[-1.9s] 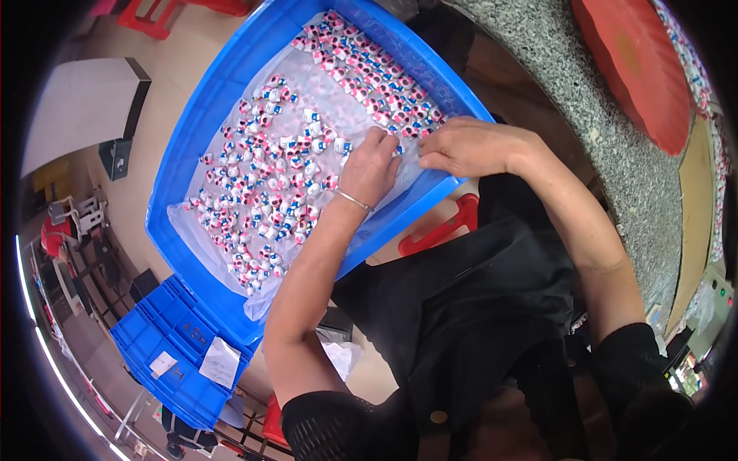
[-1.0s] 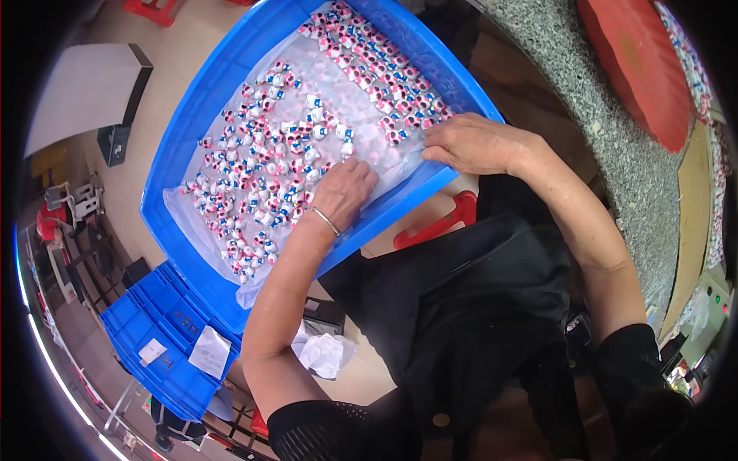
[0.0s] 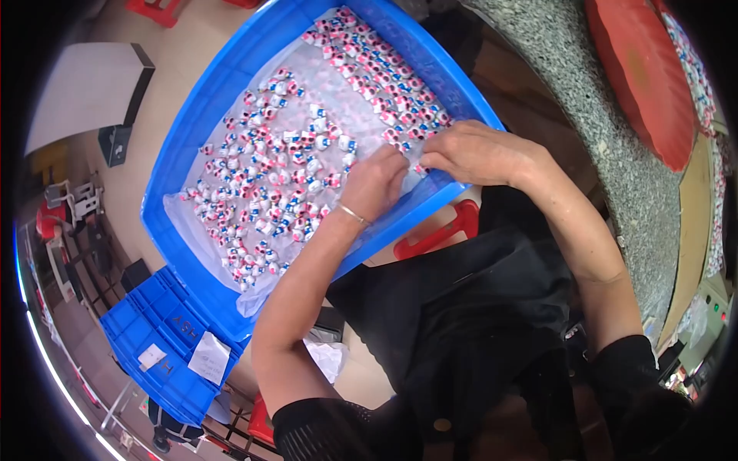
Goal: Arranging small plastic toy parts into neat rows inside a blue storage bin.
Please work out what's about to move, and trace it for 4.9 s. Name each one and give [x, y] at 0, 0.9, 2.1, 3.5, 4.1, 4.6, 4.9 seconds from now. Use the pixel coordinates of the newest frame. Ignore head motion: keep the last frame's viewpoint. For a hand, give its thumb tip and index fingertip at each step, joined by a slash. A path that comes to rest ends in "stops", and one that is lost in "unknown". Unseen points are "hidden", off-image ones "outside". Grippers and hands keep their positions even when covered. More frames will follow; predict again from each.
left hand: [400, 170]/[399, 167] [412, 159]/[408, 148] [359, 150]/[363, 142] [298, 92]/[305, 79] [311, 64]/[303, 50] [290, 79]/[287, 67] [306, 69]/[295, 65]
right hand: [431, 158]/[444, 162] [428, 152]/[430, 144] [401, 138]/[395, 129] [323, 54]/[303, 42] [334, 61]/[314, 51] [346, 57]/[323, 42] [345, 60]/[329, 52]

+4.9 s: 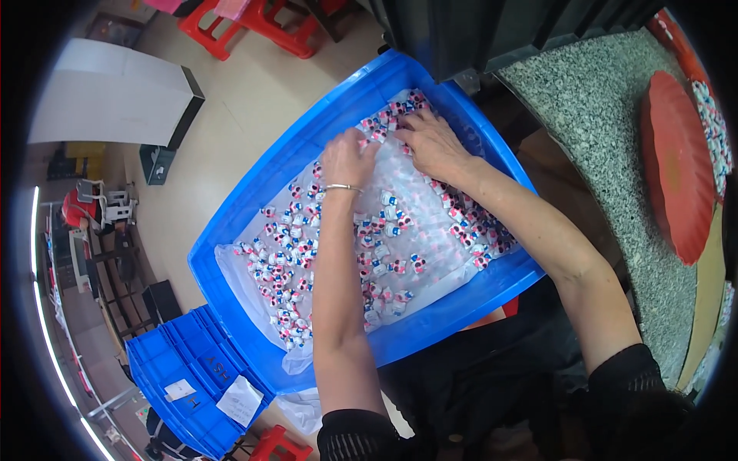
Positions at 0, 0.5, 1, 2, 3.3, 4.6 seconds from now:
left hand: [372, 149]/[360, 142] [386, 154]/[375, 140] [350, 168]/[355, 153] [382, 187]/[379, 173] [396, 186]/[393, 169] [432, 221]/[427, 206]
right hand: [412, 146]/[396, 135] [403, 155]/[393, 143] [407, 156]/[392, 142] [425, 158]/[411, 143] [428, 184]/[408, 171] [444, 190]/[430, 177]

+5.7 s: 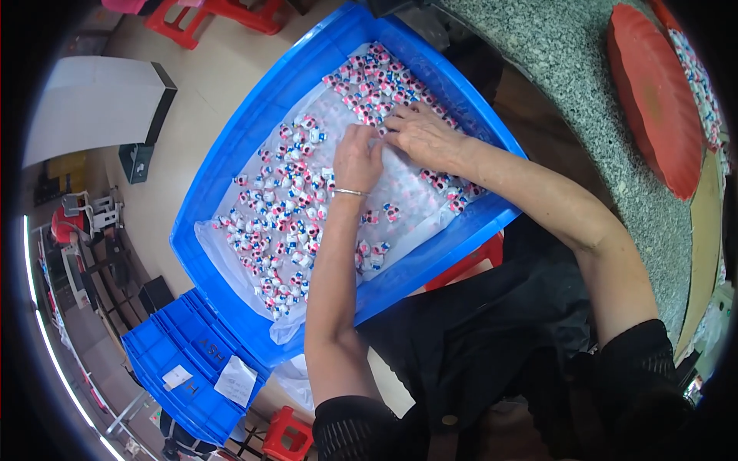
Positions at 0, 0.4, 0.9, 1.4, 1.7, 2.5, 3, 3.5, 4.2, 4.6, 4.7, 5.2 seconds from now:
small white, pink and blue toy figure: [391, 212] [391, 212] [391, 212] [391, 212] [394, 199] [406, 156] [406, 156] hidden hidden hidden hidden hidden
small white, pink and blue toy figure: hidden hidden hidden hidden [359, 178] [365, 178] [393, 176] [413, 169] [412, 167] [412, 167] [412, 167] hidden
left hand: [378, 144]/[371, 138] [376, 173]/[376, 158] [396, 157]/[390, 146] [379, 198]/[383, 185] [383, 212]/[394, 204] [364, 183]/[371, 171] [392, 173]/[395, 166] [411, 178]/[409, 164] [353, 175]/[359, 157] [416, 196]/[407, 182] [421, 192]/[408, 182] [374, 185]/[360, 181]
right hand: [406, 146]/[394, 139] [412, 135]/[394, 122] [422, 145]/[409, 129] [427, 142]/[416, 127] [429, 152]/[417, 137] [435, 159]/[424, 146] [434, 162]/[425, 149] [438, 180]/[431, 173] [449, 180]/[428, 180] [445, 180]/[434, 178] [447, 179]/[434, 177] [456, 178]/[435, 176]

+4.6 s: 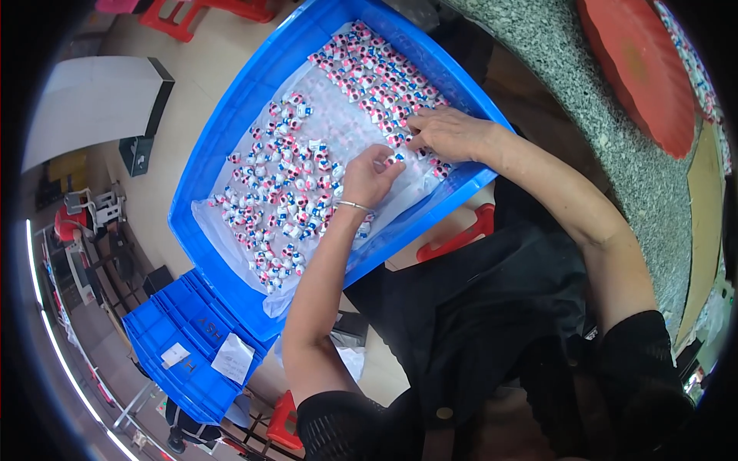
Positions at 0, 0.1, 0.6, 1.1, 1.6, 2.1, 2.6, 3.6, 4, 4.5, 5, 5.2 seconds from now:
small white, pink and blue toy figure: hidden hidden hidden [337, 157] [373, 162] [409, 168] hidden hidden hidden hidden hidden hidden
small white, pink and blue toy figure: hidden hidden hidden hidden hidden hidden hidden [397, 188] [423, 186] hidden hidden hidden
left hand: [401, 167]/[392, 153] [406, 162]/[393, 153] [359, 156]/[345, 153] [344, 159]/[335, 151] [420, 175]/[414, 164] [328, 157]/[332, 144] [423, 188]/[425, 177] [402, 192]/[407, 181] [422, 196]/[429, 181] [397, 172]/[392, 164] [405, 199]/[411, 186] [409, 200]/[415, 186]
right hand: [427, 149]/[418, 148] [430, 148]/[417, 147] [439, 146]/[418, 145] [433, 143]/[413, 136] [433, 144]/[411, 133] [429, 144]/[413, 134] [431, 144]/[417, 138] [427, 144]/[412, 134] [428, 148]/[413, 139] [416, 178]/[412, 164] [425, 177]/[417, 159] [424, 176]/[417, 159]

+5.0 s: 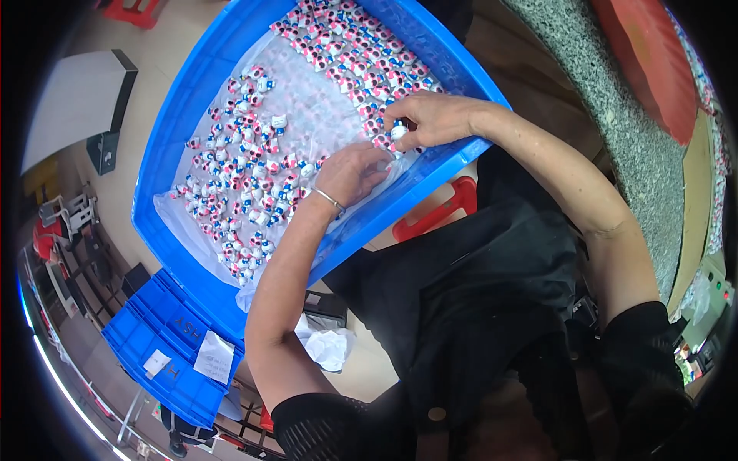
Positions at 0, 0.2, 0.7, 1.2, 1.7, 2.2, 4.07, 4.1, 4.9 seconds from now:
small white, pink and blue toy figure: [399, 130] [400, 129] [392, 116] [394, 118] [335, 104] [277, 71] hidden hidden hidden
left hand: [379, 175]/[385, 160] [383, 175]/[390, 160] [386, 178]/[387, 160] [394, 166]/[400, 155] [339, 111]/[326, 88] [285, 76]/[275, 58] [285, 62]/[271, 47] [283, 62]/[269, 48] [292, 69]/[285, 59]
right hand: [401, 151]/[391, 130] [400, 149]/[391, 130] [392, 140]/[386, 118] [394, 143]/[386, 117] [350, 110]/[332, 89] [296, 80]/[290, 43] [326, 65]/[308, 49] [327, 65]/[308, 48] [329, 69]/[314, 55]

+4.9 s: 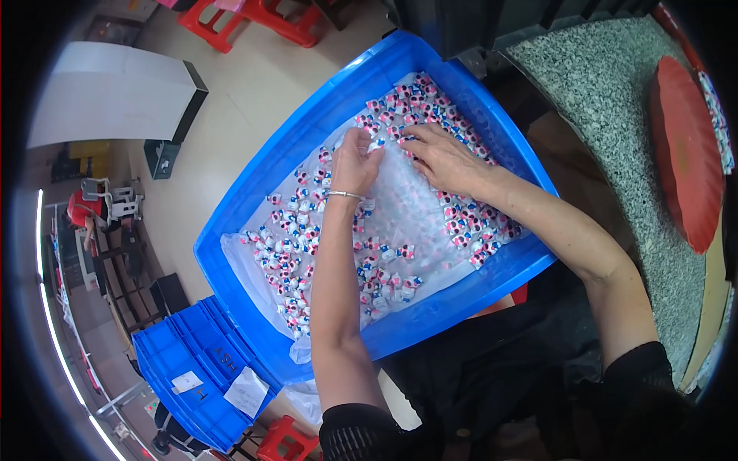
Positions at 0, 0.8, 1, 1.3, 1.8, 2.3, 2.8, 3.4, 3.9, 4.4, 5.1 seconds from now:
small white, pink and blue toy figure: hidden hidden [351, 141] [384, 146] [392, 151] [392, 151] hidden hidden hidden hidden hidden
small white, pink and blue toy figure: hidden hidden hidden hidden hidden [368, 161] [397, 158] [399, 158] hidden hidden hidden
small white, pink and blue toy figure: hidden hidden hidden hidden hidden hidden hidden [347, 175] [410, 177] hidden hidden
small white, pink and blue toy figure: hidden hidden hidden hidden hidden hidden hidden hidden hidden [369, 205] [413, 185]
left hand: [380, 151]/[373, 138] [340, 151]/[332, 142] [353, 151]/[347, 139] [388, 152]/[381, 140] [358, 165]/[356, 155] [377, 168]/[370, 162] [399, 162]/[390, 159] [356, 182]/[350, 166] [412, 175]/[405, 168] [364, 204]/[363, 194] [417, 193]/[413, 174]
right hand: [418, 163]/[406, 145] [420, 165]/[407, 148] [423, 163]/[410, 145] [418, 163]/[404, 146] [416, 159]/[399, 147] [425, 164]/[410, 148] [410, 165]/[408, 157] [409, 162]/[396, 153] [429, 171]/[422, 164] [425, 166]/[422, 156] [438, 185]/[427, 176]

